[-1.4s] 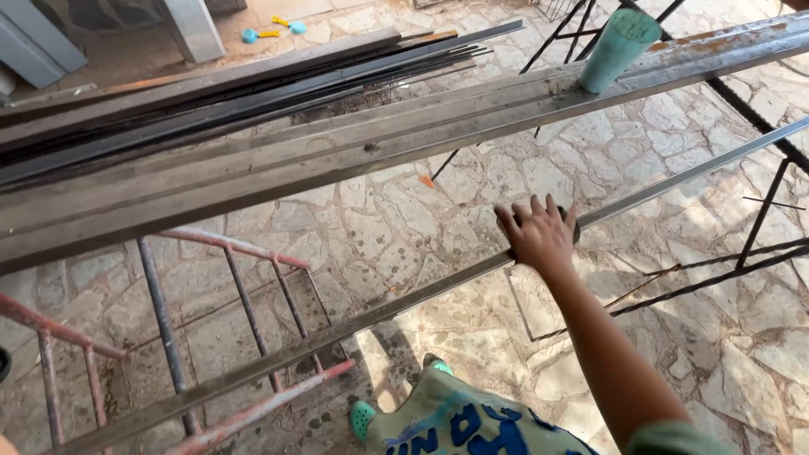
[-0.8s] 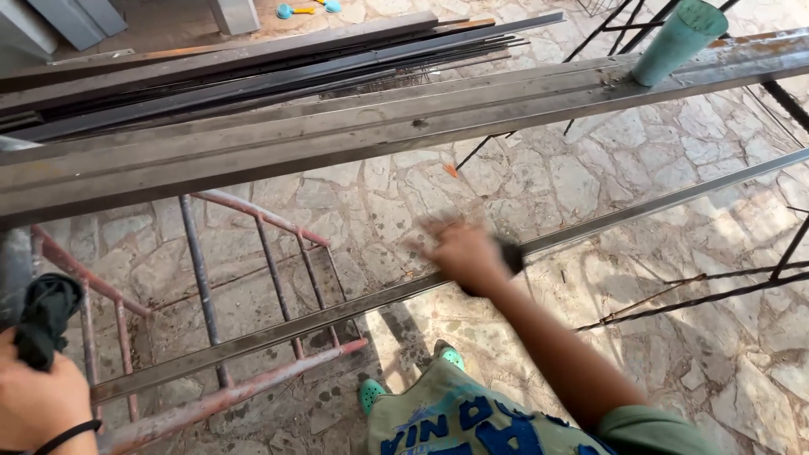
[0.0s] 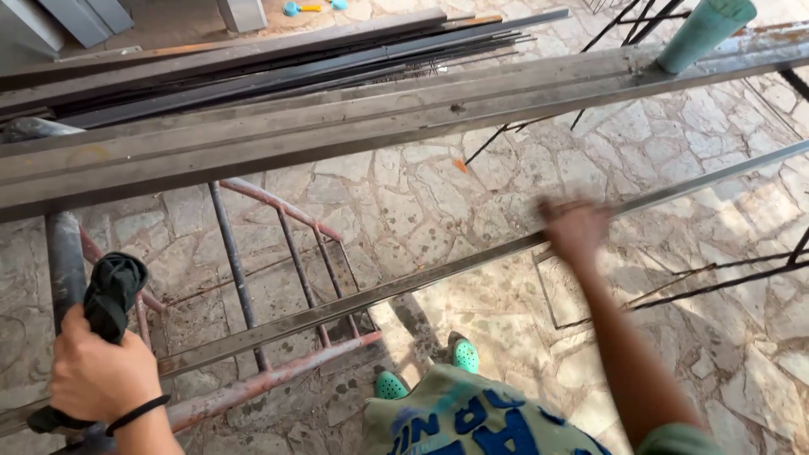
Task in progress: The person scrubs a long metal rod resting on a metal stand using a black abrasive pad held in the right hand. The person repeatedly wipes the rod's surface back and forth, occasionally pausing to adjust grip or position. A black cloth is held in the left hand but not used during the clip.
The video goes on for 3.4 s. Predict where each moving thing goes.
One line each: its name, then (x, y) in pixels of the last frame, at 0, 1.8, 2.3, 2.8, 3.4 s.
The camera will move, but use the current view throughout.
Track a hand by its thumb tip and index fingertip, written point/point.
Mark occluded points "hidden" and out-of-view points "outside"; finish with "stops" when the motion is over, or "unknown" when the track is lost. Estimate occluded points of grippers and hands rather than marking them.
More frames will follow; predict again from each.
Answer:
black abrasive pad: (575, 225) (527, 256) (501, 254) (551, 244) (573, 237)
black cloth: (114, 296) hidden (291, 288) (264, 284) (244, 282)
right hand: (536, 203)/(542, 233) (474, 246)/(487, 246) (459, 264)/(460, 230) (498, 227)/(501, 203) (544, 243)/(536, 229)

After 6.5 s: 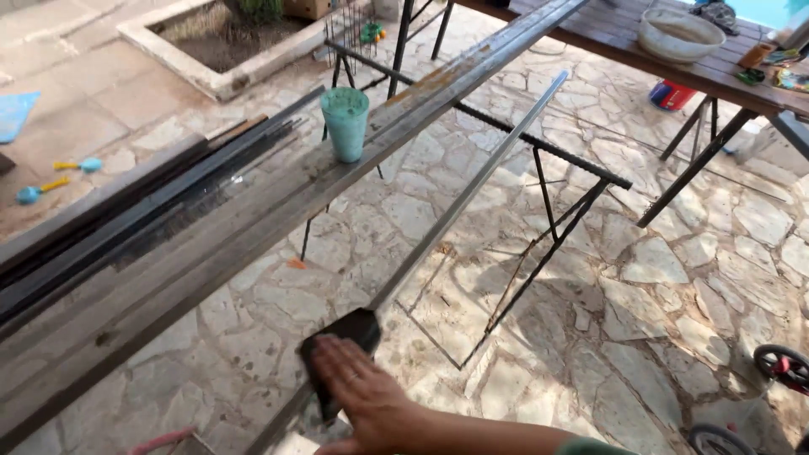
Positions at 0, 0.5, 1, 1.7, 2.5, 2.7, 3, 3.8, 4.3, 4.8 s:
black abrasive pad: (339, 351) (306, 386) outside outside outside outside outside outside outside outside
right hand: (315, 449)/(315, 349) outside/(261, 394) outside outside outside outside outside outside outside outside

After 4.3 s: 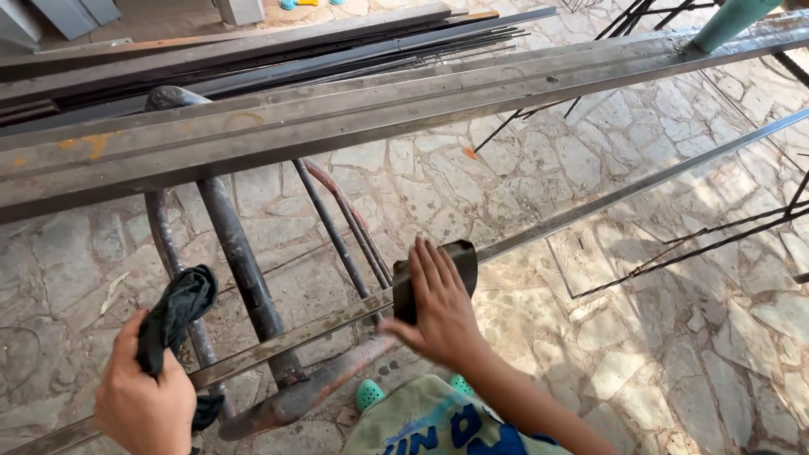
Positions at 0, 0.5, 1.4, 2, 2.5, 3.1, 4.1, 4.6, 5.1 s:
black abrasive pad: (435, 278) (492, 243) (551, 227) (442, 276) (470, 258) (559, 222) (443, 270) (415, 290) (433, 287)
left hand: (151, 348)/(145, 315) (149, 346)/(143, 312) (148, 330)/(148, 308) (145, 322)/(143, 310) (146, 326)/(145, 309) (149, 327)/(148, 308) (146, 317)/(141, 308) (133, 314)/(130, 303) (131, 322)/(130, 319)
right hand: (390, 309)/(424, 236) (430, 283)/(466, 242) (500, 263)/(529, 211) (418, 343)/(429, 281) (430, 318)/(449, 239) (499, 234)/(518, 213) (431, 337)/(437, 254) (376, 358)/(392, 262) (407, 344)/(408, 256)

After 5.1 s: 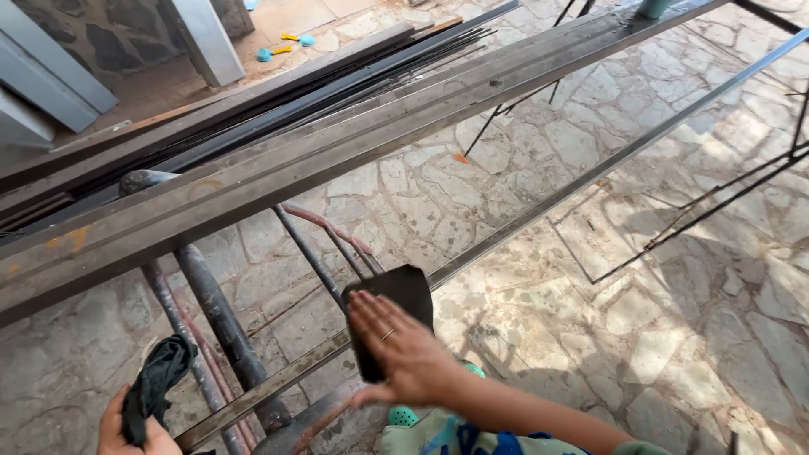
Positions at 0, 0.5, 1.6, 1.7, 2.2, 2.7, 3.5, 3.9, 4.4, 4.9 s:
black abrasive pad: (389, 316) (429, 285) (472, 250) (408, 292) (380, 306) (310, 351) (347, 338) (379, 315) (328, 349) (295, 366)
black cloth: (157, 383) (147, 384) (215, 356) (221, 358) (130, 394) (114, 404) (109, 404) (107, 402) (115, 397) (115, 394)
left hand: (128, 394)/(129, 391) (132, 410)/(118, 396) (215, 392)/(187, 361) (214, 396)/(189, 362) (114, 426)/(105, 406) (97, 435)/(94, 411) (90, 432)/(91, 409) (89, 432)/(93, 410) (98, 427)/(97, 405) (98, 425)/(96, 403)
right hand: (366, 377)/(364, 289) (404, 358)/(400, 272) (433, 281)/(444, 231) (375, 339)/(384, 270) (323, 358)/(361, 291) (273, 391)/(298, 318) (308, 385)/(333, 317) (329, 341)/(362, 284) (276, 390)/(309, 313) (255, 411)/(285, 320)

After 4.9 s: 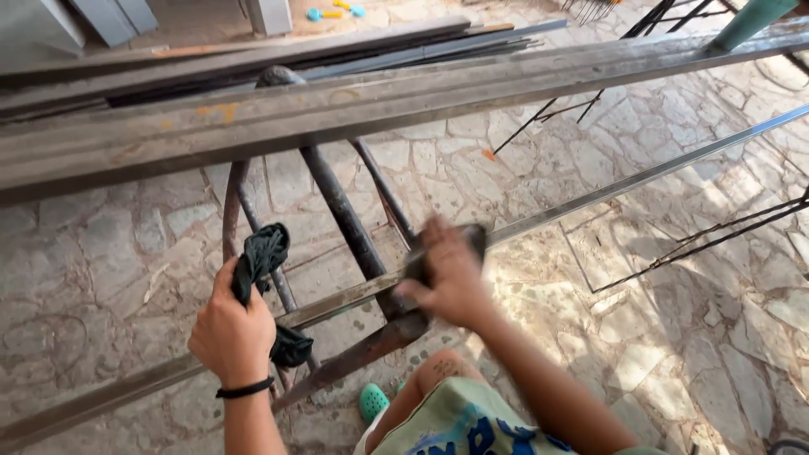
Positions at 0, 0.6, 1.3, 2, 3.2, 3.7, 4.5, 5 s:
black abrasive pad: (444, 257) (497, 244) (437, 266) (419, 278) (430, 265) (491, 245) (485, 244) (463, 253)
right hand: (403, 288)/(436, 217) (447, 281)/(485, 220) (401, 323)/(426, 243) (372, 325)/(401, 244) (378, 313)/(405, 234) (429, 271)/(470, 214) (421, 278)/(456, 216) (398, 278)/(435, 217)

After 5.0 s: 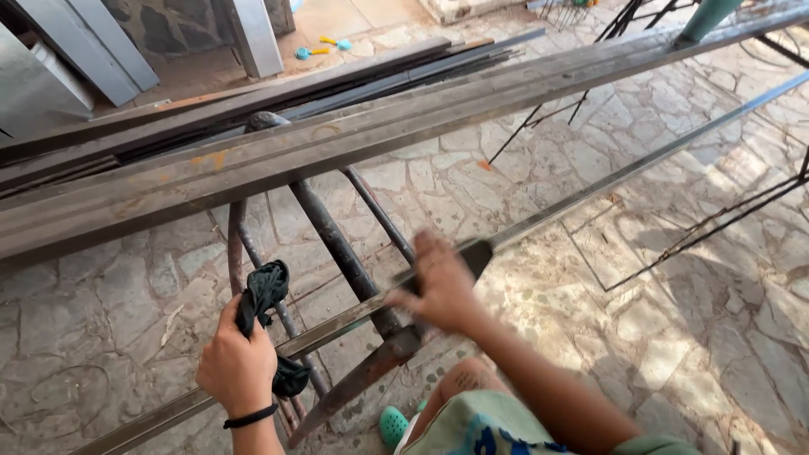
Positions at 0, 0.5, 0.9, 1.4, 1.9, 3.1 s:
black abrasive pad: (447, 269) (420, 292) (414, 289) (430, 282) (450, 268) (485, 257)
right hand: (386, 299)/(419, 236) (372, 337)/(398, 258) (366, 332)/(390, 257) (382, 326)/(408, 252) (413, 323)/(437, 256) (424, 274)/(448, 225)

